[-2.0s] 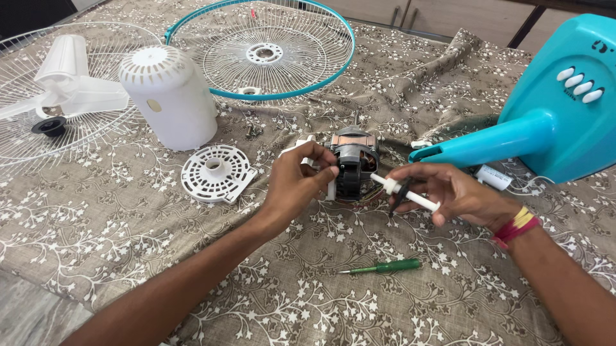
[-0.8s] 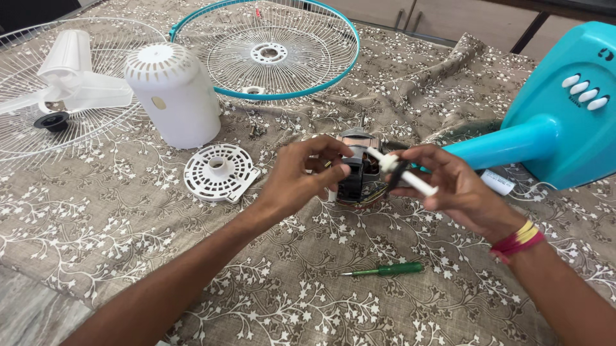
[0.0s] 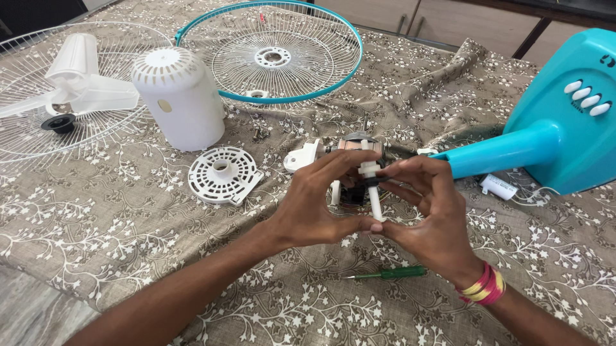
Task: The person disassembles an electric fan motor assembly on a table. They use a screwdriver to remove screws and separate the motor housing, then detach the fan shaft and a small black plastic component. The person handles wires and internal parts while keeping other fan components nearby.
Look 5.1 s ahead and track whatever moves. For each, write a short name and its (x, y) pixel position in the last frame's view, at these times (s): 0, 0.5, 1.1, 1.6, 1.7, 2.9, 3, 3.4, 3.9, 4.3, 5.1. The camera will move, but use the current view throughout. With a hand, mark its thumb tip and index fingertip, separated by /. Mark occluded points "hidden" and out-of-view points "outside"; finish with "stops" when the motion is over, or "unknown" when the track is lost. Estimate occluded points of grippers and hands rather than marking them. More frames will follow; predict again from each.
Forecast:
white plastic shaft with black plate: (371, 182) (273, 133) (237, 141) (269, 151) (269, 151) (277, 148) (275, 146) (248, 138) (175, 162) (141, 161) (147, 159)
left hand: (382, 234)/(377, 152) (277, 162)/(279, 113) (233, 147)/(257, 133) (230, 129)/(247, 119) (246, 129)/(254, 122) (296, 160)/(278, 140) (292, 164)/(280, 139) (242, 163)/(265, 126) (159, 197)/(192, 149) (126, 172)/(152, 146) (145, 190)/(152, 155)
right hand: (367, 225)/(402, 166) (352, 243)/(362, 198) (355, 234)/(363, 201) (356, 233)/(362, 202) (355, 233)/(362, 203) stops

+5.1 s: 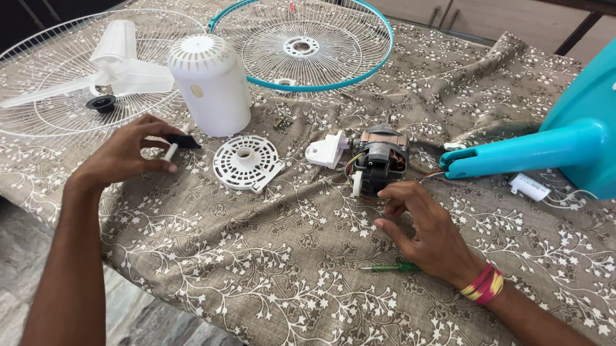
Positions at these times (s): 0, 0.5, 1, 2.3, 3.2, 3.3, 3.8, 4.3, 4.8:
white plastic shaft with black plate: (179, 143) (177, 141) (175, 139) (191, 142) stops
fan motor assembly with white bracket: (380, 159) (380, 159) (380, 159) (387, 167) (394, 153) (392, 146) (395, 149) stops
left hand: (177, 172)/(184, 139) (179, 174)/(180, 142) (180, 175)/(184, 132) (375, 203)/(392, 162) (398, 192)/(380, 125) (397, 181)/(397, 114) (403, 128)/(393, 98) (386, 123)/(389, 109) (391, 127)/(381, 115)
right hand: (376, 226)/(382, 195) (376, 225)/(382, 194) (376, 225)/(384, 193) (402, 201)/(407, 180) (412, 192)/(426, 141) (412, 194)/(432, 139) (410, 205)/(437, 137) (402, 197)/(430, 142) (398, 191)/(431, 138)

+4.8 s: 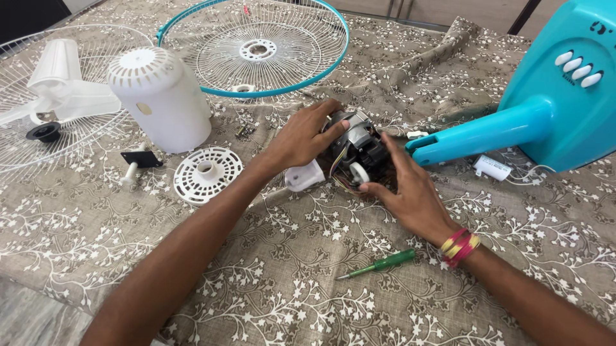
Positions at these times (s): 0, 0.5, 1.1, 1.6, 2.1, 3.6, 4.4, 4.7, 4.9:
fan motor assembly with white bracket: (355, 146) (353, 139) (350, 142) (350, 141) (351, 142) (356, 140) (351, 127) stops
left hand: (346, 123)/(338, 111) (356, 173)/(319, 130) (310, 181)/(334, 114) (326, 195)/(323, 111) (329, 180)/(310, 126) (331, 169)/(315, 159) (321, 144)/(326, 150) stops
right hand: (359, 187)/(386, 130) (377, 170)/(400, 130) (365, 177)/(384, 140) (367, 178)/(387, 144) (368, 178)/(388, 145) (378, 166)/(398, 129) (393, 157)/(412, 113) (385, 165)/(404, 122) (380, 170)/(400, 123)

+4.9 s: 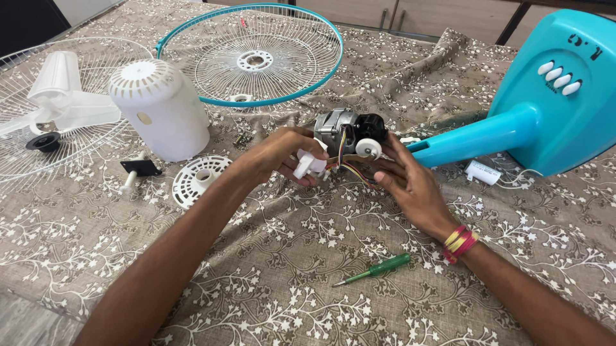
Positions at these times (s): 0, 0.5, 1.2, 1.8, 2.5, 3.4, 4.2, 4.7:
fan motor assembly with white bracket: (346, 133) (344, 137) (344, 147) (341, 146) (321, 86) (341, 104) (351, 113) (352, 117)
left hand: (319, 153)/(321, 154) (339, 159)/(313, 153) (363, 105)/(334, 134) (347, 116)/(354, 122) (310, 48)/(316, 57) (334, 69)/(335, 79) (344, 80)/(346, 91) (345, 82)/(347, 91)
right hand: (375, 176)/(393, 131) (377, 187)/(391, 129) (377, 170)/(385, 132) (379, 166)/(381, 136) (371, 180)/(388, 144) (364, 183)/(382, 138) (387, 160)/(390, 142) (381, 165)/(391, 142)

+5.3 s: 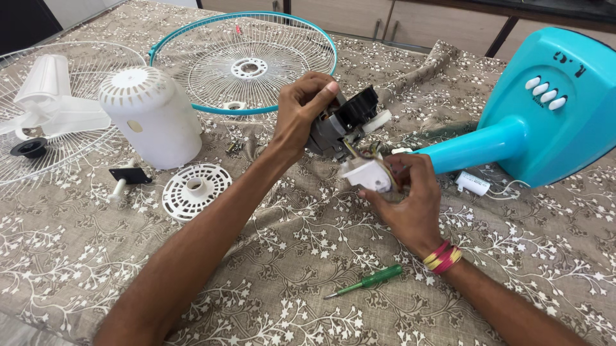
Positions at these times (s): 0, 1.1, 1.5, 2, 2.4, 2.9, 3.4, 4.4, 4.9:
fan motor assembly with white bracket: (341, 125) (339, 133) (340, 124) (343, 129) (333, 127) (324, 151) (334, 151) (334, 158) (335, 157)
left hand: (335, 92)/(336, 101) (335, 102)/(337, 108) (338, 91)/(337, 100) (340, 98)/(340, 104) (328, 98)/(331, 103) (326, 127)/(334, 132) (339, 122)/(336, 132) (353, 130)/(334, 143) (347, 135)/(334, 144)
right hand: (362, 190)/(390, 162) (366, 185)/(371, 169) (373, 185)/(374, 171) (374, 178)/(373, 165) (373, 182)/(371, 173) (356, 204)/(353, 201) (382, 171)/(383, 159) (381, 178)/(382, 143) (369, 203)/(370, 199)

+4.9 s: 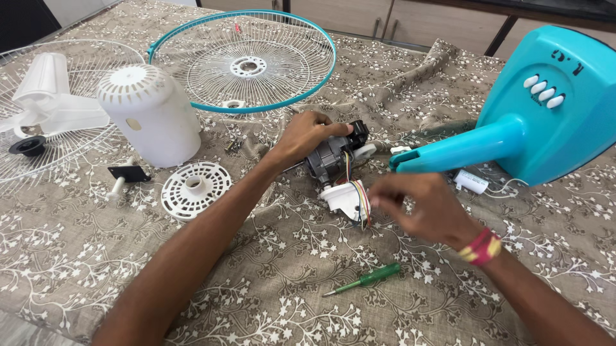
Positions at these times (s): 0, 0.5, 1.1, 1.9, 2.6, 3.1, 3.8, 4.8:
fan motor assembly with white bracket: (334, 154) (331, 162) (336, 180) (335, 178) (335, 178) (330, 179) (339, 174) (358, 153)
green screwdriver: (367, 279) (368, 284) (406, 175) (399, 197) (401, 213) hidden hidden hidden
left hand: (346, 133)/(333, 141) (342, 147)/(340, 142) (354, 157)/(358, 157) (347, 153)/(351, 149) (352, 131)/(335, 156) (353, 132)/(329, 140) (355, 158)/(346, 135) (363, 124)/(343, 110)
right hand: (368, 200)/(369, 196) (371, 289)/(368, 271) (409, 185)/(410, 169) (391, 200)/(404, 191) (382, 183)/(377, 185) (359, 189)/(370, 208) (370, 180)/(373, 190) (367, 187)/(423, 158)

